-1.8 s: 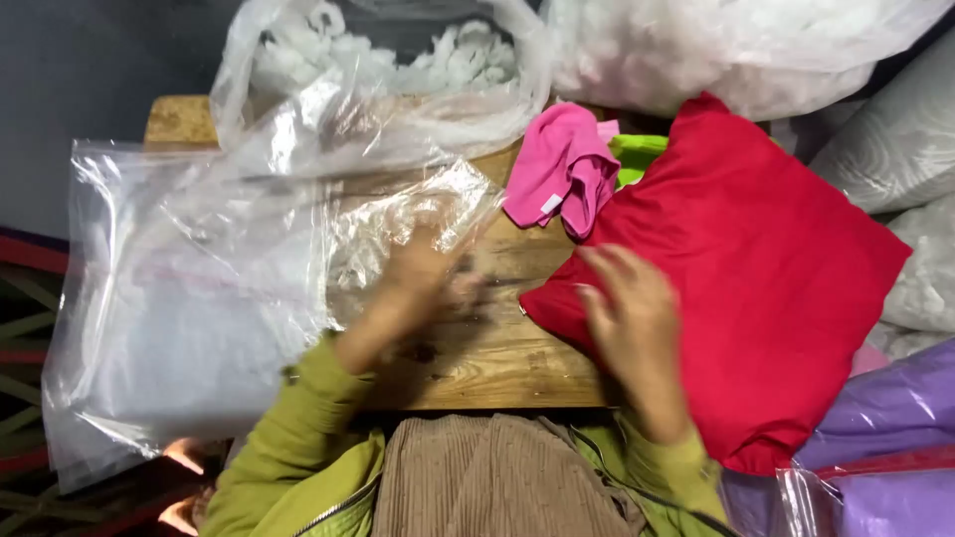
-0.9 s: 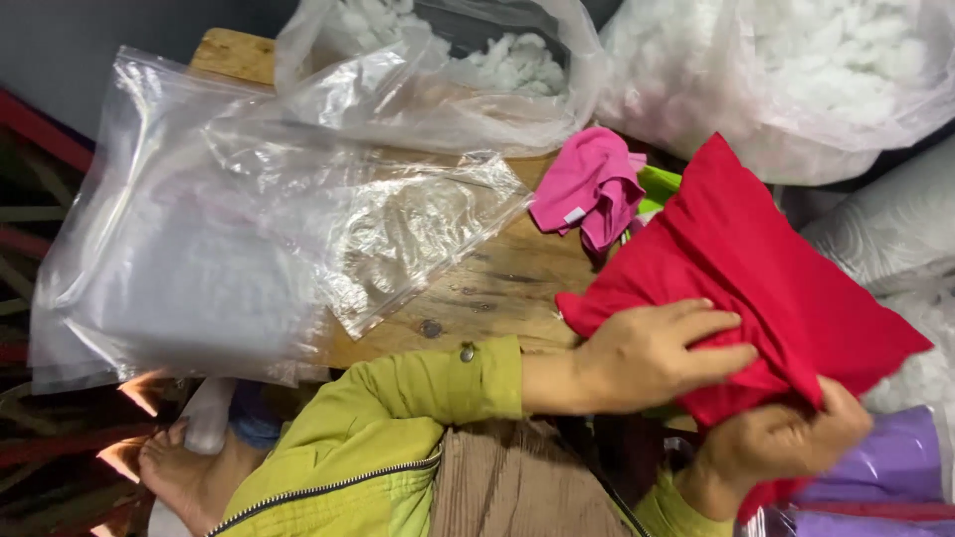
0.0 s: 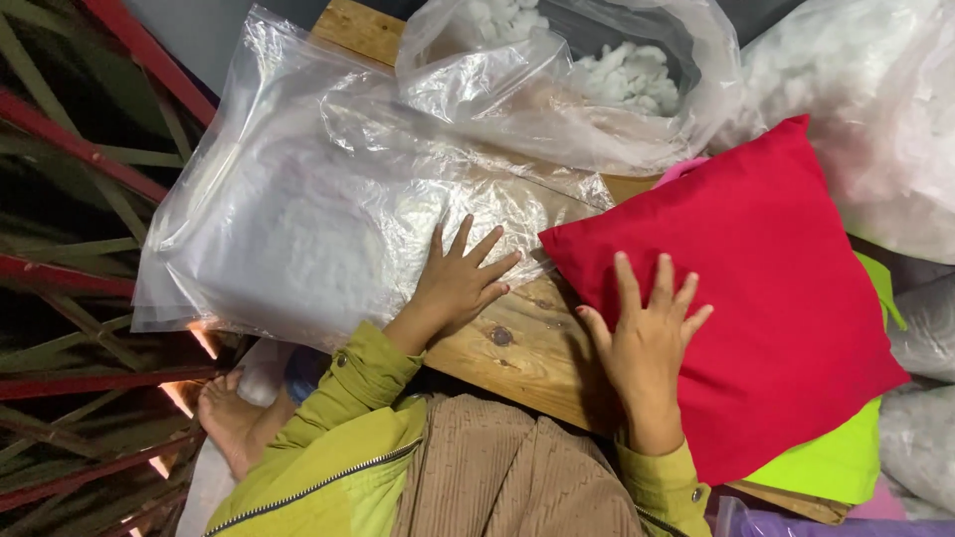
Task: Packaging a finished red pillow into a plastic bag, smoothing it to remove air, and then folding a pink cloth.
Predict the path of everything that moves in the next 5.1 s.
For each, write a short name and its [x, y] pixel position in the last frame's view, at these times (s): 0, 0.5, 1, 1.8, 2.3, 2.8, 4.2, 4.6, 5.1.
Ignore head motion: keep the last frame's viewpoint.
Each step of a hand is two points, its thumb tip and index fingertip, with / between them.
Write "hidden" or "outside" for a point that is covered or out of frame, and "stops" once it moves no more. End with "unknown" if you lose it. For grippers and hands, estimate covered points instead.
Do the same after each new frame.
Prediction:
red pillow: [724, 298] [780, 323] [737, 348] [686, 315] [699, 303] [693, 295] [640, 341] [668, 319] [665, 298]
clear plastic zip bag: [463, 194] [483, 198] [489, 216] [485, 167] [486, 180] [480, 178] [453, 206] [462, 197] [491, 174]
left hand: [508, 286]/[517, 257] [519, 250]/[532, 243] [523, 214]/[542, 199] [541, 244]/[551, 223] [510, 243]/[514, 233] [529, 254]/[537, 239] [590, 234]/[600, 208] [501, 318]/[479, 310] [549, 309]/[535, 305]
right hand: [582, 313]/[618, 258] [735, 335]/[733, 287] [702, 435]/[666, 387] [582, 340]/[575, 287] [566, 312]/[558, 282] [548, 313]/[529, 290] [632, 234]/[642, 212] [531, 377]/[526, 319] [607, 289]/[619, 254]

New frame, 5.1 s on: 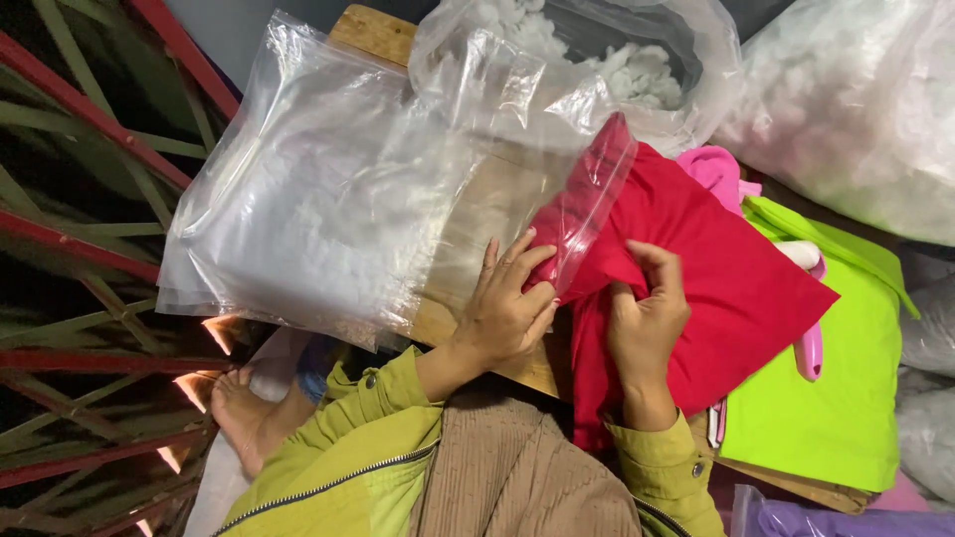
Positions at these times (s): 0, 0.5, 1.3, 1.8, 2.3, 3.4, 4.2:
red pillow: [671, 283] [642, 284] [620, 314] [609, 328] [625, 331] [642, 320] [717, 317]
clear plastic zip bag: [500, 179] [468, 181] [489, 196] [495, 201] [496, 198] [482, 194] [567, 177]
left hand: [558, 298]/[545, 295] [587, 160]/[577, 153] [642, 161]/[649, 157] [641, 176]/[645, 175] [624, 192]/[630, 188] [502, 278]/[480, 275] [588, 311]/[582, 309]
right hand: [615, 280]/[625, 244] [671, 182]/[680, 159] [611, 217]/[615, 214] [601, 234]/[609, 237] [628, 243]/[635, 237] [528, 364]/[518, 305] [692, 316]/[678, 280]

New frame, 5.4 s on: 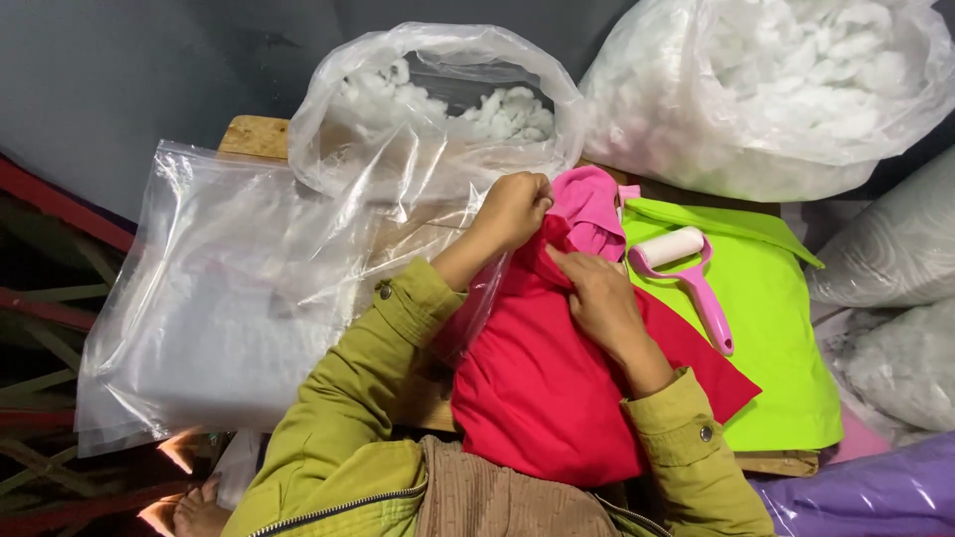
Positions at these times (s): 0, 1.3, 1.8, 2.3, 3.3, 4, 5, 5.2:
red pillow: [567, 358] [537, 342] [539, 334] [547, 338] [537, 385] [507, 323] [496, 353] [463, 366]
clear plastic zip bag: [418, 231] [405, 248] [369, 262] [380, 261] [482, 231] [437, 167] [363, 221] [324, 257]
left hand: [546, 204]/[544, 203] [447, 362]/[452, 303] [488, 230]/[492, 204] [538, 229]/[543, 225] [445, 349]/[425, 320] [419, 265]/[426, 219] [404, 344]/[400, 295] [400, 372]/[410, 323]
right hand: [578, 287]/[544, 252] [532, 341]/[491, 321] [484, 330]/[499, 260] [486, 308]/[469, 290] [587, 353]/[602, 350] [439, 324]/[444, 268] [513, 339]/[477, 300] [463, 347]/[423, 321]

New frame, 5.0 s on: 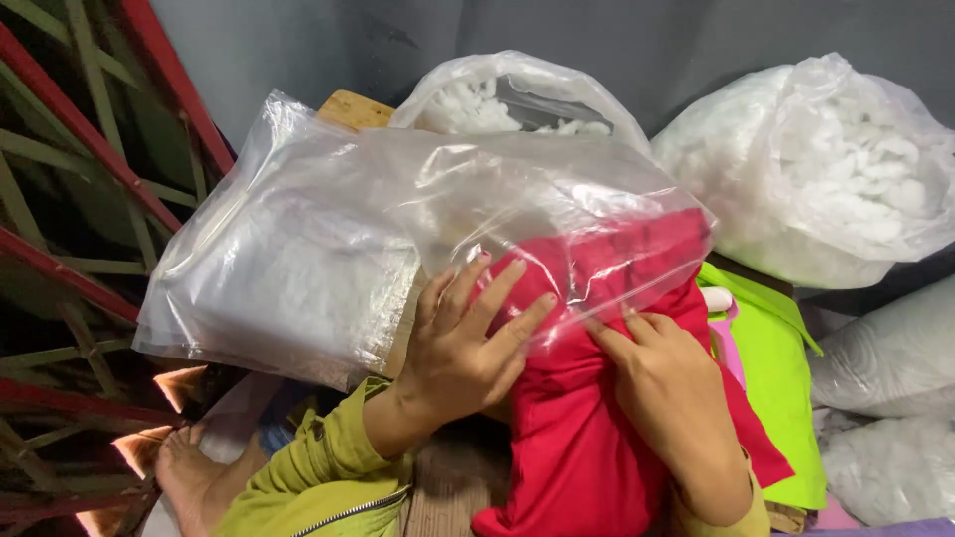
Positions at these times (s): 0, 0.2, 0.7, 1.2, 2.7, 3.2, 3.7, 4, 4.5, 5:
red pillow: [612, 365] [559, 374] [542, 387] [556, 399] [559, 336] [572, 354] [566, 330] [557, 303] [557, 351] [570, 379]
clear plastic zip bag: [530, 224] [469, 246] [426, 256] [434, 251] [501, 237] [545, 218] [516, 221] [523, 216] [514, 233] [513, 272]
left hand: [528, 339]/[549, 293] [507, 365]/[530, 322] [546, 256]/[542, 240] [547, 227]/[549, 233] [490, 311]/[430, 252] [549, 312]/[521, 244] [534, 324]/[517, 265] [526, 319]/[514, 265] [513, 344]/[516, 305] [593, 318]/[613, 281]
right hand: [618, 359]/[594, 317] [551, 360]/[523, 327] [560, 326]/[553, 319] [573, 318]/[571, 277] [520, 326]/[497, 280] [529, 364]/[540, 309] [506, 323]/[507, 288] [497, 289]/[501, 248] [524, 314]/[520, 301] [525, 363]/[541, 317]

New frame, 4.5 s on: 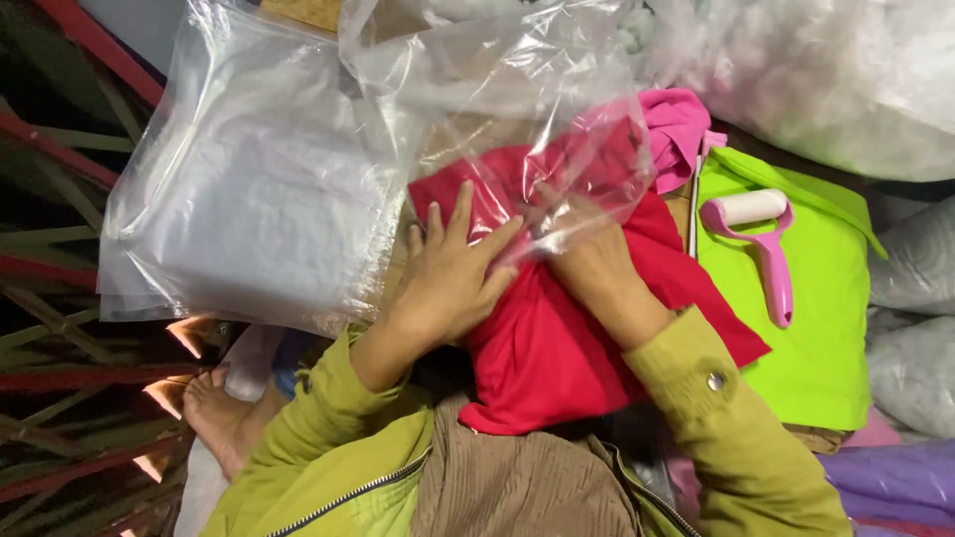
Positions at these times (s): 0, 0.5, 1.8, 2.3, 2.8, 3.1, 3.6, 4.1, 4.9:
red pillow: [567, 276] [582, 304] [542, 280] [518, 218] [541, 297] [546, 303] [533, 241] [544, 269] [532, 240]
clear plastic zip bag: [515, 134] [517, 183] [483, 153] [473, 126] [488, 202] [500, 201] [486, 166] [513, 182] [501, 143]
left hand: [514, 271]/[520, 225] [611, 235]/[640, 190] [497, 242]/[470, 181] [497, 245]/[470, 187] [506, 294]/[478, 234] [554, 262]/[544, 201] [556, 225]/[565, 178] [560, 229]/[566, 170] [518, 272]/[502, 188]
right hand: [530, 233]/[526, 217] [533, 287]/[553, 233] [467, 305]/[469, 244] [459, 215]/[465, 168] [491, 296]/[483, 244] [524, 279]/[538, 222] [541, 250]/[549, 202] [549, 257]/[590, 199] [495, 244]/[511, 193]

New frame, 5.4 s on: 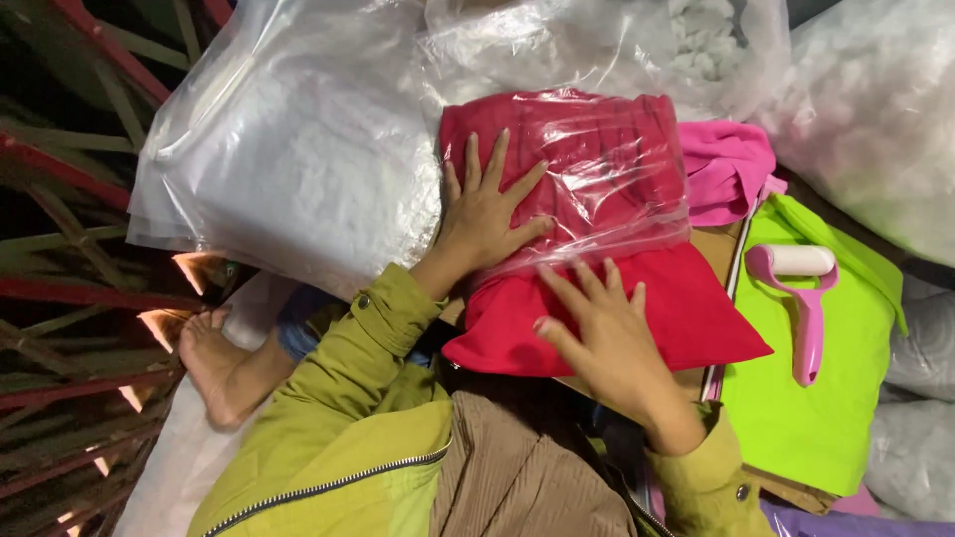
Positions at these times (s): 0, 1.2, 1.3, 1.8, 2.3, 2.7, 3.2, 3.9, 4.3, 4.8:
red pillow: [575, 239] [569, 261] [557, 256] [536, 232] [577, 280] [547, 230] [557, 204] [584, 212] [584, 200] [595, 236]
clear plastic zip bag: [560, 149] [535, 174] [541, 166] [525, 138] [580, 182] [553, 127] [555, 129] [586, 141] [582, 138] [607, 179]
left hand: [555, 224]/[545, 165] [644, 236]/[669, 197] [651, 236]/[675, 206] [640, 224]/[652, 197] [600, 240]/[608, 175] [557, 242]/[536, 157] [554, 227]/[529, 172] [551, 249]/[545, 180] [548, 258]/[535, 191] [607, 260]/[603, 183]
right hand: [534, 323]/[539, 274] [638, 293]/[655, 270] [570, 312]/[594, 269] [549, 265]/[582, 225] [566, 306]/[580, 250] [501, 244]/[519, 190] [536, 206]/[559, 161] [511, 250]/[527, 205] [538, 207]/[553, 159] [553, 299]/[575, 251]

